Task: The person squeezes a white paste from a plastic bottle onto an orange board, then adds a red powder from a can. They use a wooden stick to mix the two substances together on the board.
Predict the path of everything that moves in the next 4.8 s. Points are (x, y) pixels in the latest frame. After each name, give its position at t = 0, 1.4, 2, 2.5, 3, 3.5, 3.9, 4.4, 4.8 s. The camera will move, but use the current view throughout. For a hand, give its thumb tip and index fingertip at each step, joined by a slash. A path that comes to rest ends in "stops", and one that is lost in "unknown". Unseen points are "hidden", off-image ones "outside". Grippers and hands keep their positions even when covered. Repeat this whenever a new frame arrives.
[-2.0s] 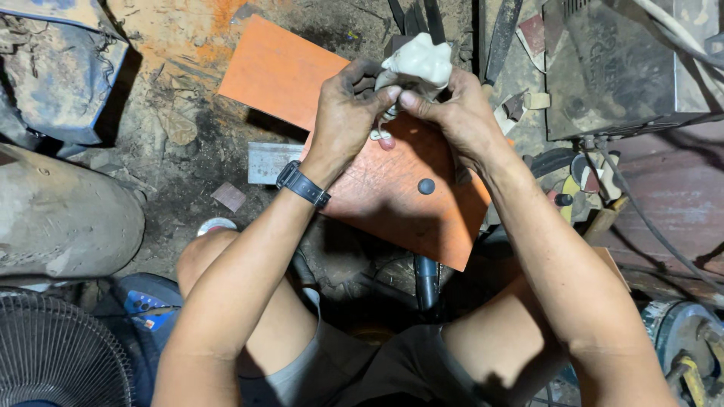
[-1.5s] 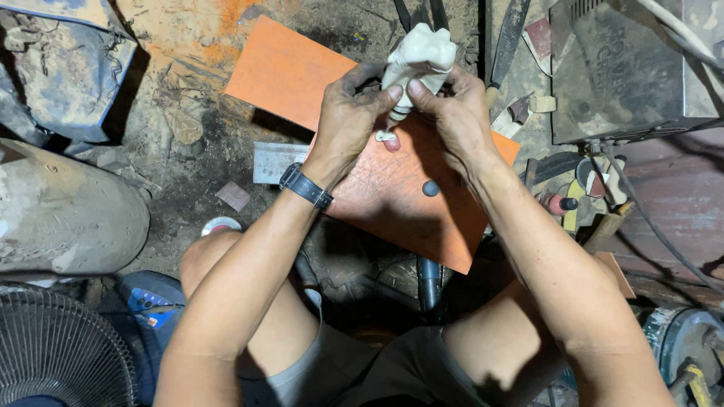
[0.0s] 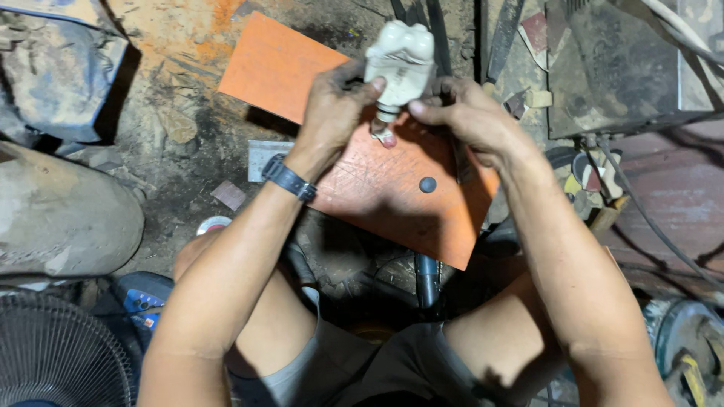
crumpled white plastic bottle: (399, 66) (397, 66) (392, 50) (394, 56) (396, 53) (398, 53) (398, 53) (401, 56) (401, 60)
dark brown wooden stick: hidden (458, 112) (448, 122) (435, 136) stops
left hand: (384, 80)/(385, 63) (381, 83)/(376, 60) (377, 74)/(378, 55) (380, 77)/(379, 57) (381, 76)/(379, 55) (383, 75)/(370, 50) (381, 77)/(375, 55) (385, 79)/(382, 58) (387, 83)/(382, 57)
right hand: (412, 105)/(412, 96) (495, 138)/(489, 116) (473, 139)/(471, 114) (451, 154)/(455, 142) (459, 158)/(459, 142) stops

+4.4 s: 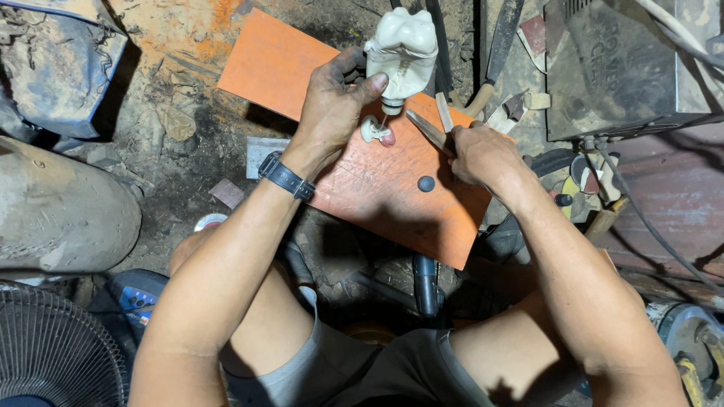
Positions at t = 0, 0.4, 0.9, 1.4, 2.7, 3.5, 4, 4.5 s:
crumpled white plastic bottle: (402, 54) (402, 59) (404, 60) (404, 61) (402, 60) (403, 60) (402, 62) (411, 68)
dark brown wooden stick: (438, 137) (436, 135) (435, 135) (435, 137) (443, 132) (442, 133) (438, 136) (430, 158)
left hand: (386, 78)/(383, 57) (388, 82)/(383, 55) (388, 84)/(386, 62) (388, 85)/(386, 64) (388, 85)/(386, 65) (387, 83)/(385, 67) (388, 84)/(386, 66) (396, 89)/(390, 62)
right hand: (460, 162)/(463, 146) (460, 161)/(460, 142) (457, 162)/(459, 140) (458, 162)/(459, 143) (457, 154)/(463, 134) (456, 157)/(463, 138) (449, 159)/(458, 140) (420, 86)/(429, 60)

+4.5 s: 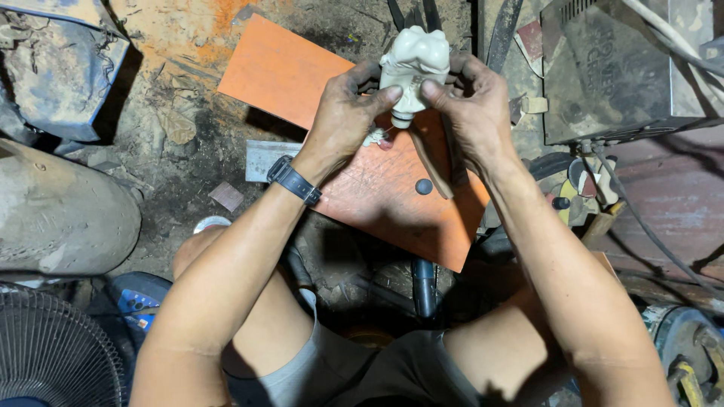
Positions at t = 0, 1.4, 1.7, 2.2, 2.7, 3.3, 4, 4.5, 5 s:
crumpled white plastic bottle: (413, 70) (405, 90) (391, 118) (383, 132) (382, 124) (382, 125) (380, 118) (380, 100) (391, 100)
dark brown wooden stick: (430, 162) (430, 162) (430, 152) (439, 138) (435, 143) (437, 143) (439, 152) (453, 146) (444, 137)
left hand: (398, 91)/(392, 64) (390, 103)/(381, 79) (363, 118)/(370, 103) (354, 123)/(372, 113) (357, 119)/(366, 109) (356, 120)/(367, 107) (357, 121)/(363, 105) (361, 111)/(365, 89) (369, 114)/(371, 98)
right hand: (422, 88)/(431, 63) (404, 112)/(414, 80) (435, 159)/(447, 149) (459, 162)/(457, 137) (471, 163)/(438, 132) (473, 163)/(440, 134) (449, 173)/(438, 141) (460, 167)/(451, 140) (456, 165)/(453, 127)

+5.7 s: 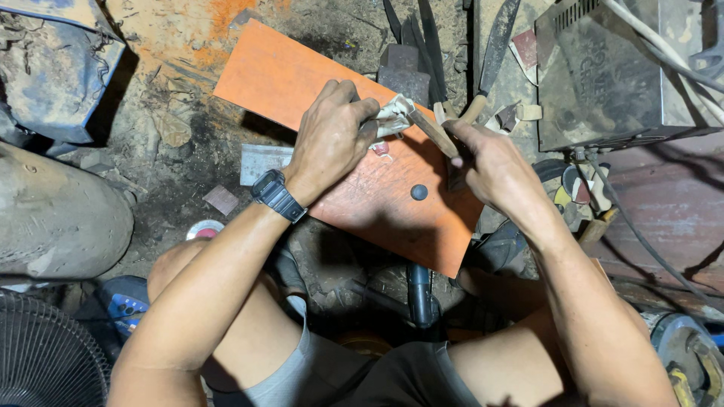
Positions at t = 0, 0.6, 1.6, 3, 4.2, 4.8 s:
crumpled white plastic bottle: (389, 116) (375, 81) (382, 69) (379, 57) (375, 65) (365, 62)
dark brown wooden stick: (439, 138) (438, 143) (419, 167) (423, 167) (414, 160) (409, 155)
left hand: (373, 126)/(376, 110) (359, 88)/(349, 69) (366, 80)/(362, 72) (367, 81)/(362, 63) (369, 85)/(364, 75) (360, 81)/(353, 70)
right hand: (457, 155)/(449, 123) (464, 166)/(449, 143) (445, 177)/(428, 156) (449, 144)/(454, 120) (423, 182)/(432, 163) (420, 173)/(419, 148)

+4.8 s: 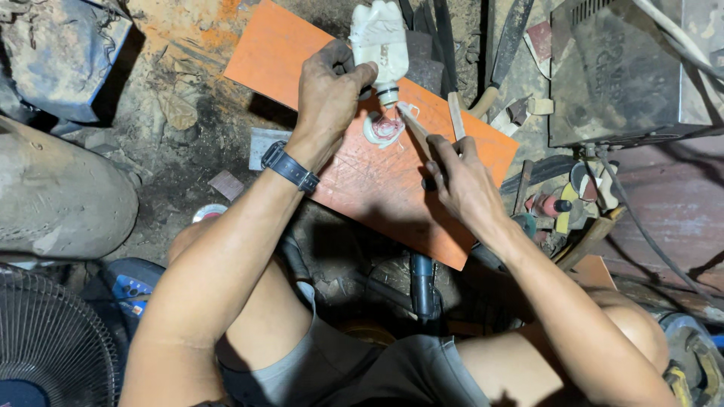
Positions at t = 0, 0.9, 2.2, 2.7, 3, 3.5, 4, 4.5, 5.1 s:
crumpled white plastic bottle: (380, 46) (372, 47) (382, 45) (374, 44) (376, 40) (373, 44) (377, 47) (412, 68) (406, 77)
dark brown wooden stick: (423, 144) (413, 174) stops
pale wooden stick: (458, 123) hidden (418, 128) (413, 128) (402, 139) (386, 153) (390, 162) (403, 193) (403, 193)
left hand: (374, 66)/(367, 55) (367, 65)/(363, 59) (374, 69)/(363, 70) (366, 61)/(360, 50) (364, 59)/(360, 49) (364, 58)/(362, 51) (368, 64)/(365, 53) (394, 76)/(386, 83) (386, 82)/(396, 86)
right hand: (431, 164)/(431, 138) (461, 170)/(468, 144) (445, 169)/(426, 120) (449, 175)/(428, 126) (432, 173)/(418, 137) (389, 199)/(406, 151) (390, 197)/(402, 166) (547, 122)/(571, 94) (436, 181)/(432, 163)

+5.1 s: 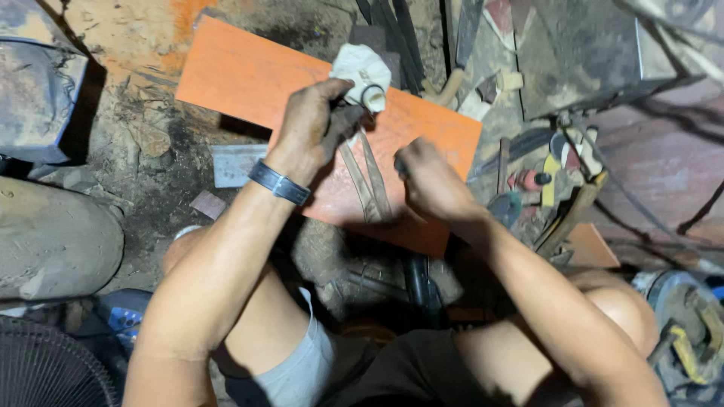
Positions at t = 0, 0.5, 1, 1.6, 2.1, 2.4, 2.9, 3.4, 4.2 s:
crumpled white plastic bottle: (361, 76) (359, 71) (355, 67) (375, 65) (386, 57) (384, 57) (382, 56) (379, 57) (395, 63)
black bottle cap: (400, 167) (390, 99) (389, 104) (409, 102) (420, 95) (419, 98) (417, 99) (413, 95) (428, 103)
left hand: (342, 83)/(353, 86) (353, 90)/(357, 90) (357, 93)/(358, 80) (372, 89)/(372, 87) (383, 85)/(383, 84) (381, 84)/(380, 84) (382, 87)/(382, 82) (382, 84)/(380, 83) (393, 86)/(392, 84)
right hand: (408, 174)/(402, 156) (389, 115)/(400, 92) (396, 95)/(403, 118) (402, 97)/(425, 88) (413, 100)/(430, 94) (405, 111)/(429, 90) (429, 84)/(410, 113) (417, 90)/(414, 109) (416, 97)/(419, 116)

